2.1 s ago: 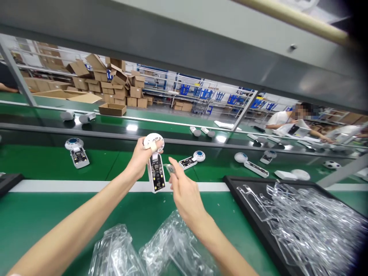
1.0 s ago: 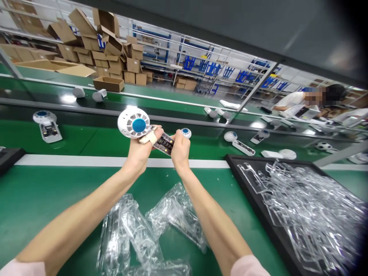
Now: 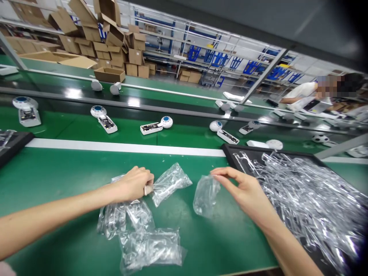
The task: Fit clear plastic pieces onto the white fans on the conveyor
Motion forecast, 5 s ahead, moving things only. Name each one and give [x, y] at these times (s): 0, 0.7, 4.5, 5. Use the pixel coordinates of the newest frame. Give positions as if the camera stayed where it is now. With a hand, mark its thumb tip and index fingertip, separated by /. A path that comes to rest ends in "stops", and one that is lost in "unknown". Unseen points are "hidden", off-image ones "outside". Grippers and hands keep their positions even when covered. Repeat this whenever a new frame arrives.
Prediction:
white handheld fan: [156, 126] [156, 126] [20, 150] [54, 151]
clear plastic bag: [170, 184] [138, 129] hidden hidden
clear plastic bag: [206, 195] [172, 211] hidden hidden
left hand: [148, 188]/[148, 192] [131, 108]/[114, 106] unknown
right hand: [218, 174]/[213, 178] [177, 185]/[175, 189] [26, 169]/outside [93, 197]/[72, 198]

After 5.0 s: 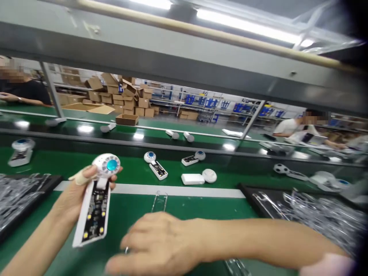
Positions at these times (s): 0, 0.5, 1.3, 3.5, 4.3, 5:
white handheld fan: [97, 199] [135, 159] [142, 158] [46, 156] stops
white handheld fan: [155, 165] [155, 165] hidden [99, 158] [130, 155] [133, 149]
white handheld fan: [199, 177] [199, 177] [199, 177] [196, 222] [198, 224] [198, 224]
clear plastic piece: hidden [183, 214] [157, 173] hidden hidden hidden
clear plastic piece: [159, 204] [159, 204] [159, 204] [159, 204] [159, 165] [137, 157]
left hand: [103, 171]/[111, 165] [122, 134]/[131, 134] [130, 141]/[135, 138] [107, 147]/[99, 148] [133, 137]/[126, 136] [132, 136]/[128, 136]
right hand: [134, 256]/[112, 258] [197, 236]/[184, 201] [161, 183]/[160, 159] [189, 236]/[183, 219] [160, 170]/[156, 159] [138, 166]/[143, 147]

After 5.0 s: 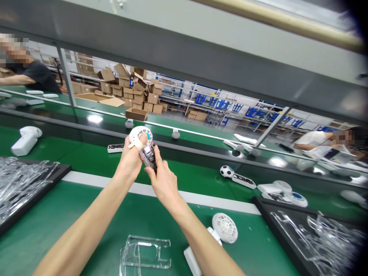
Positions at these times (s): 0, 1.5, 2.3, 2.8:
white handheld fan: [145, 147] [109, 146] [101, 145] [94, 144]
white handheld fan: [117, 147] [117, 147] [167, 164] [177, 167]
clear plastic piece: [147, 252] [143, 256] [192, 208] [180, 173]
left hand: [147, 134]/[141, 132] [124, 152]/[118, 140] [170, 135]/[164, 139] [182, 143]/[173, 140]
right hand: [148, 166]/[155, 146] [150, 257]/[151, 238] [215, 218]/[203, 213] [194, 170]/[189, 160]

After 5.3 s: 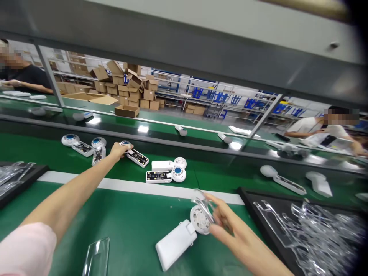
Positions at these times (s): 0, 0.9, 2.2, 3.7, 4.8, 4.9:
soccer-pattern white handheld fan: hidden [101, 140] outside stops
white handheld fan: [170, 163] [170, 163] [170, 163] [123, 139] [159, 135] [161, 137]
clear plastic piece: [204, 207] [102, 148] outside stops
clear plastic piece: [97, 258] [97, 258] hidden [142, 194] [153, 169] [166, 172]
right hand: [207, 221]/[202, 196] [123, 162]/[125, 142] [102, 268]/[101, 266] [143, 197]/[152, 179] [159, 155]/[172, 130] [175, 144]/[176, 133]

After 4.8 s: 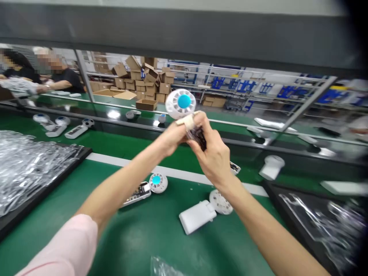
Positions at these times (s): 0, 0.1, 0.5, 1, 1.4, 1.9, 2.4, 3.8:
white handheld fan: [189, 119] [204, 124] [216, 129] [166, 136] [97, 118] stops
white handheld fan: [234, 167] [234, 167] [234, 167] [234, 167] [215, 151] [236, 141] [223, 142] [164, 143]
clear bag of plastic pieces: [170, 269] [170, 269] hidden hidden hidden hidden hidden outside
clear plastic piece: [197, 136] [203, 139] [216, 144] [164, 144] [93, 121] stops
clear plastic piece: hidden hidden [348, 219] [304, 203] [311, 181] [227, 150] [219, 152] [162, 145]
left hand: [204, 111]/[201, 118] [202, 114]/[199, 120] [211, 129]/[207, 127] [171, 129]/[161, 127] [202, 145]/[195, 147] [227, 137]/[213, 135] [227, 136]/[214, 132] [176, 133]/[165, 128]
right hand: [189, 136]/[199, 115] [203, 128]/[201, 119] [216, 131]/[199, 139] [305, 212]/[305, 206] [299, 188]/[302, 181] [212, 156]/[218, 146] [211, 159]/[218, 147] outside

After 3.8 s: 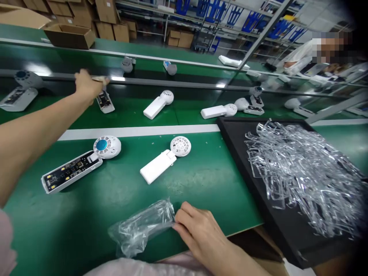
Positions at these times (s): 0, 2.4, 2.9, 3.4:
white handheld fan: [102, 96] outside stops
white handheld fan: [158, 104] [158, 104] [158, 104] [64, 82]
clear plastic piece: [105, 101] outside stops

